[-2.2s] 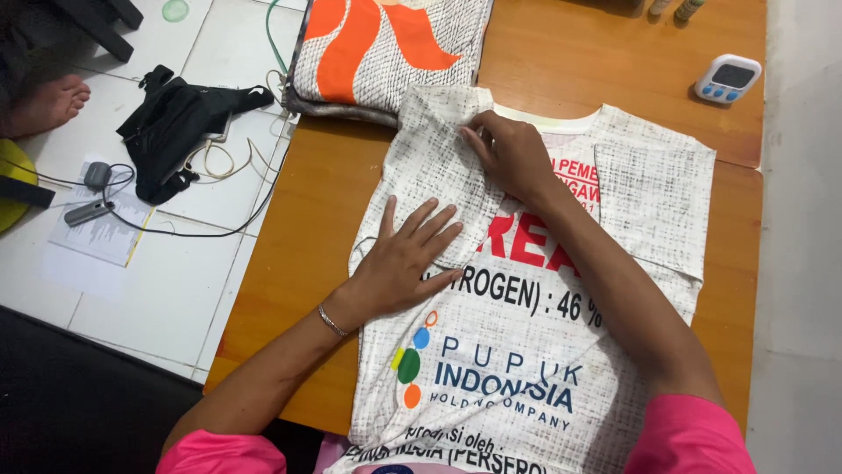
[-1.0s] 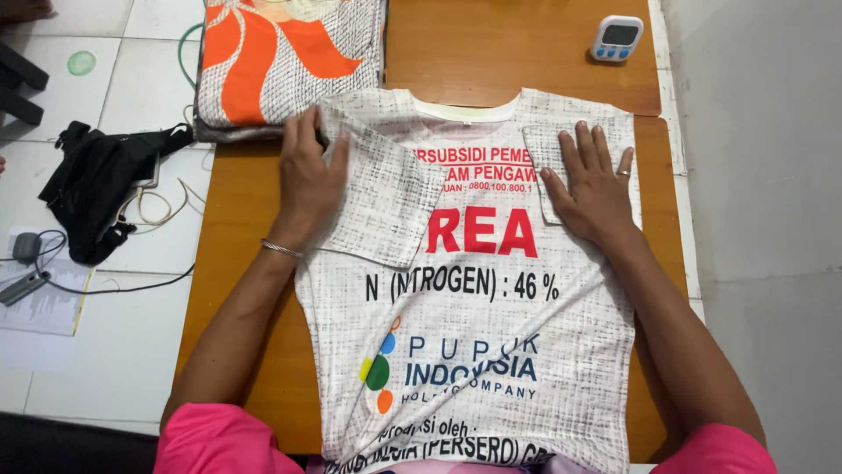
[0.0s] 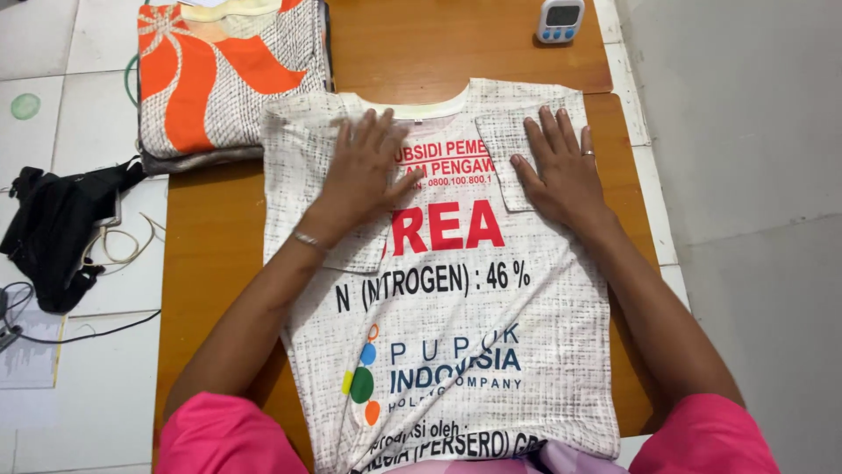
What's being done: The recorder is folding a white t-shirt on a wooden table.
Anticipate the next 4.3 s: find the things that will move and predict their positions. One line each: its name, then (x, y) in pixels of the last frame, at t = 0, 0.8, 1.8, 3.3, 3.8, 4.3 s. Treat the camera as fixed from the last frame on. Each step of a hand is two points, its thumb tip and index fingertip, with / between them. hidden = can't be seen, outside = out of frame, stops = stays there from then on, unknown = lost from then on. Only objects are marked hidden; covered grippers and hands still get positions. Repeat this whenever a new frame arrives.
white printed urea t-shirt: (441, 270) (451, 273) (443, 285) (458, 278) stops
left hand: (415, 172)/(399, 127) (319, 358)/(280, 362) (234, 429)/(230, 416) (266, 135)/(267, 78) (318, 147)/(292, 121) (348, 131)/(352, 115)
right hand: (516, 160)/(531, 120) (515, 380)/(533, 380) (633, 408)/(663, 409) (524, 156)/(534, 120) (545, 147)/(555, 120) (613, 130)/(623, 134)

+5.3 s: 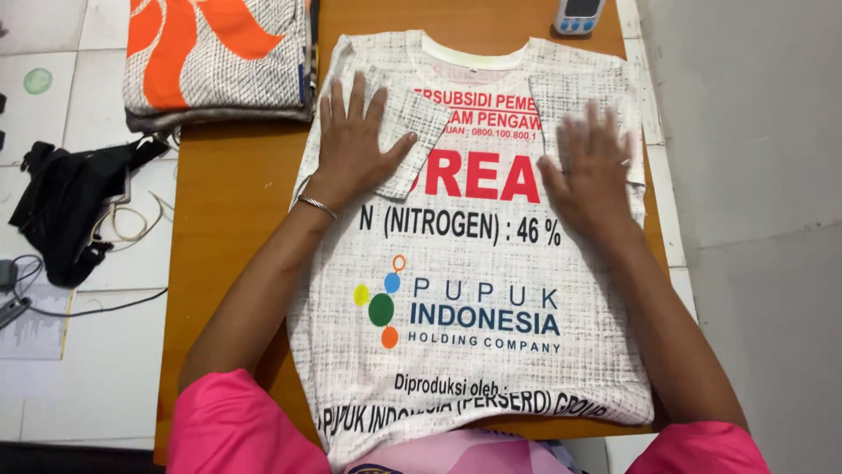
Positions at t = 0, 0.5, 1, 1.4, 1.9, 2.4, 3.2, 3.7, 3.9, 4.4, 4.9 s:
white printed urea t-shirt: (470, 237) (474, 250) (469, 250) (473, 248) (469, 245) (468, 246) (464, 244) (465, 246) (466, 253) (462, 260) (466, 245)
left hand: (406, 133)/(381, 85) (332, 310)/(293, 305) (305, 443)/(303, 449) outside (323, 472)/(338, 459) (329, 389)/(347, 360) (318, 333)/(317, 323) (351, 451)/(330, 421) (330, 463)/(318, 412) outside (290, 323)/(295, 299)
right hand: (549, 159)/(575, 113) (587, 250)/(617, 242) unknown

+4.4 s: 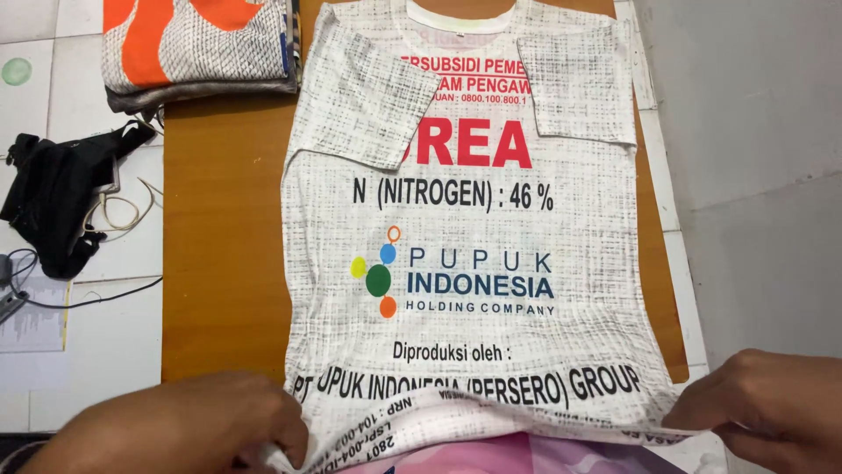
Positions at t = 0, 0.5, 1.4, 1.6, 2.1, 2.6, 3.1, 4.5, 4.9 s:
white printed urea t-shirt: (460, 217) (463, 200) (464, 186) (469, 180) (466, 174) (468, 169) (472, 155) (460, 164) (457, 172)
left hand: outside/(292, 453) (290, 269)/(294, 249) (304, 261)/(296, 241) (296, 212)/(281, 199) (279, 159)/(266, 149) (277, 138)/(267, 126) (322, 273)/(296, 230) (354, 184)/(345, 141) (366, 268)/(374, 247)
right hand: (716, 433)/(662, 443) (672, 269)/(660, 262) (712, 252)/(694, 247) (678, 203)/(675, 184) (660, 168)/(659, 160) (669, 151)/(669, 151) (628, 260)/(659, 209) (584, 190)/(590, 145) (571, 206)/(567, 172)

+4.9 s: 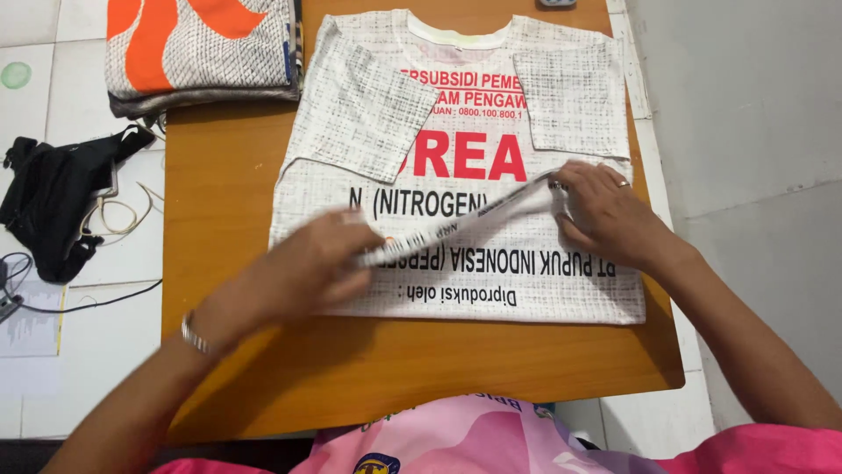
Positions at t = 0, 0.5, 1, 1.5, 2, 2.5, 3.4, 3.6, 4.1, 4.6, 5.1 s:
white printed urea t-shirt: (457, 184) (453, 228) (464, 220) (474, 228) (480, 224) (469, 219) (473, 223) (475, 225) (468, 224) (462, 219) (465, 216)
left hand: (366, 277)/(374, 256) (399, 251)/(386, 219) (443, 119)/(412, 70) (460, 133)/(432, 80) (464, 150)/(443, 124) (321, 45)/(316, 26) (393, 103)/(383, 49) (398, 111)/(395, 61) (429, 96)/(403, 48) (426, 99)/(398, 58) (424, 93)/(397, 53)
right hand: (567, 219)/(563, 186) (510, 263)/(504, 218) (452, 126)/(460, 84) (470, 141)/(479, 97) (483, 127)/(489, 106) (394, 27)/(395, 29) (389, 37)/(391, 24) (404, 46)/(403, 27) (428, 10)/(430, 8) (660, 43)/(648, 68) (610, 121)/(585, 134)

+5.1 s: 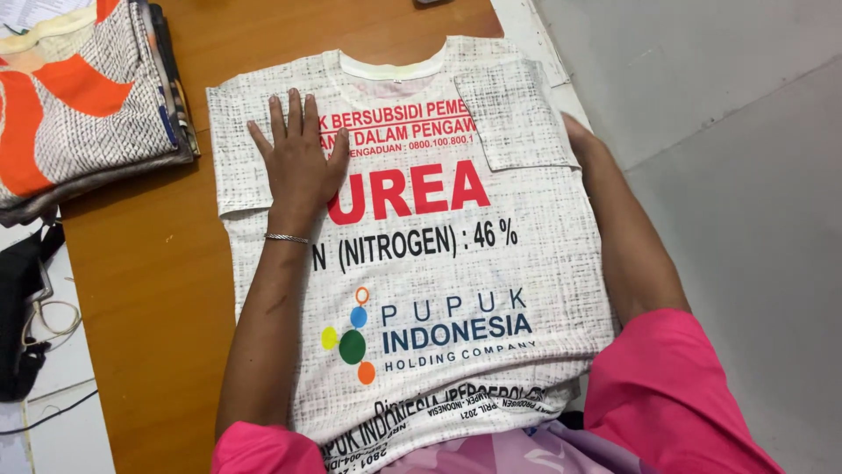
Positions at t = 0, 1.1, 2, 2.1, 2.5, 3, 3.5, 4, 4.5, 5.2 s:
white printed urea t-shirt: (418, 244) (412, 250) (372, 256) (366, 252) (350, 202) (350, 208) (365, 216) (369, 223) (371, 238) (395, 249)
left hand: (345, 133)/(307, 97) (463, 51)/(457, 66) (394, 106)/(372, 66) (382, 96)/(359, 58) (329, 37)/(303, 8) (363, 94)/(316, 42) (383, 403)/(374, 381) (373, 434)/(373, 400) outside (440, 110)/(396, 61)
right hand: (539, 111)/(519, 127) (469, 179)/(479, 124) (443, 321)/(442, 275) (438, 309)/(435, 268) (435, 229)/(423, 198) (512, 321)/(485, 272) (527, 357)/(502, 331) (537, 363)/(499, 337) (539, 416)/(514, 398) (572, 306)/(576, 280)

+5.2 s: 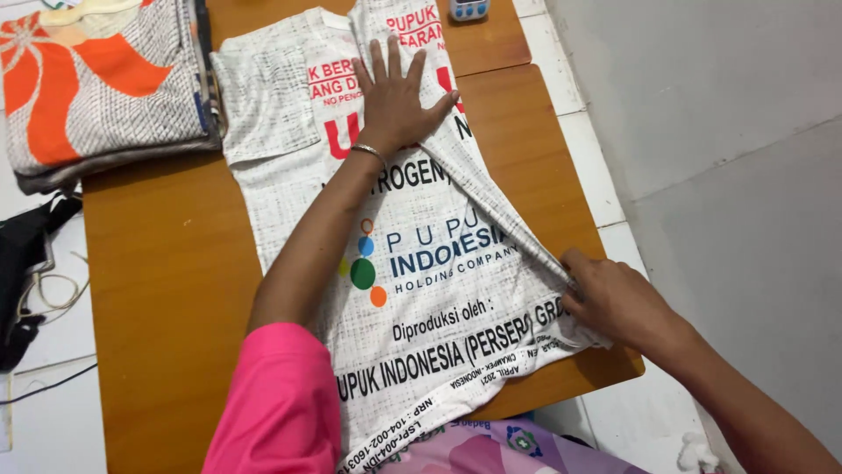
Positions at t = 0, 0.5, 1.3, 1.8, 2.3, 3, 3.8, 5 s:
white printed urea t-shirt: (401, 217) (398, 208) (392, 204) (411, 195) (398, 196) (390, 197) (390, 198) (379, 191)
left hand: (455, 101)/(417, 52) (344, 75)/(313, 42) (385, 14)/outside unknown
right hand: (567, 297)/(573, 273) (567, 294)/(583, 285) (558, 336)/(564, 319) (581, 376)/(537, 294) (538, 396)/(476, 362) (521, 411)/(464, 390) (527, 420)/(514, 423) (462, 337)/(477, 302)

